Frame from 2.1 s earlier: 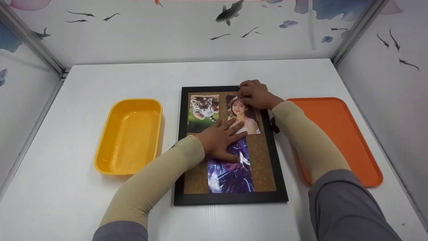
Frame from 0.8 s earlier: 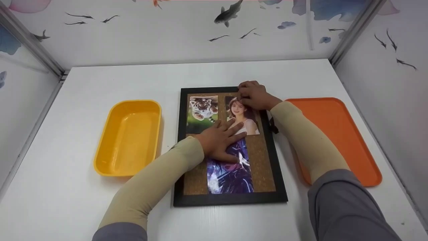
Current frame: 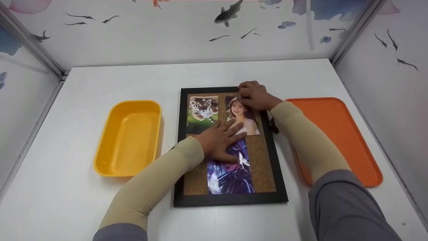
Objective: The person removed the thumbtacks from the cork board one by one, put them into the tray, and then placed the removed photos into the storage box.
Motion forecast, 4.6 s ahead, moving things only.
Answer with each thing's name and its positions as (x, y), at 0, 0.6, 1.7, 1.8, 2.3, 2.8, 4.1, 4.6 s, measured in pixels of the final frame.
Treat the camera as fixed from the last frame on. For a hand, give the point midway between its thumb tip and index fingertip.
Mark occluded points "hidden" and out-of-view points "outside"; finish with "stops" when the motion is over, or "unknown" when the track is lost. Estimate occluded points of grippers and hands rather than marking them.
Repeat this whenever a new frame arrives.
right hand: (243, 102) (242, 102) (243, 101) (243, 101) (244, 102) (244, 102) (247, 104) (251, 106)

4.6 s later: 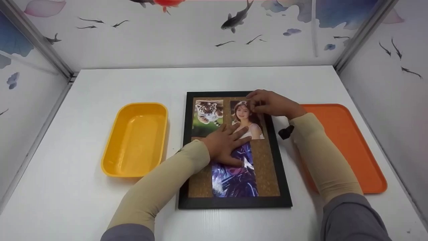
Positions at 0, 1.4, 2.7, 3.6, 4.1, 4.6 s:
small metal thumbtack: (249, 104) hidden hidden hidden hidden (317, 145)
right hand: (255, 111) (294, 133) (327, 141) (323, 146) stops

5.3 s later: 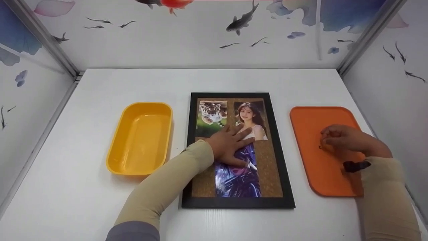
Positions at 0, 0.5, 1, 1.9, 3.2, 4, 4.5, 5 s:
right hand: (325, 141) (317, 130) (307, 126) (275, 116) (259, 105) stops

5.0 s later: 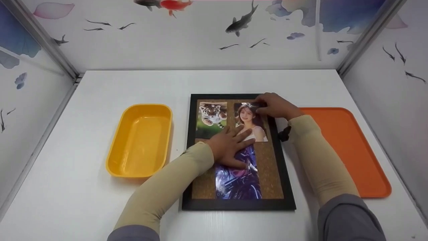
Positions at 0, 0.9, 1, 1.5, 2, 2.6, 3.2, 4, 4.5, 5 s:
right hand: (258, 108) (260, 103) (261, 103) (264, 104) (263, 108) (264, 111) (266, 111) (269, 110) stops

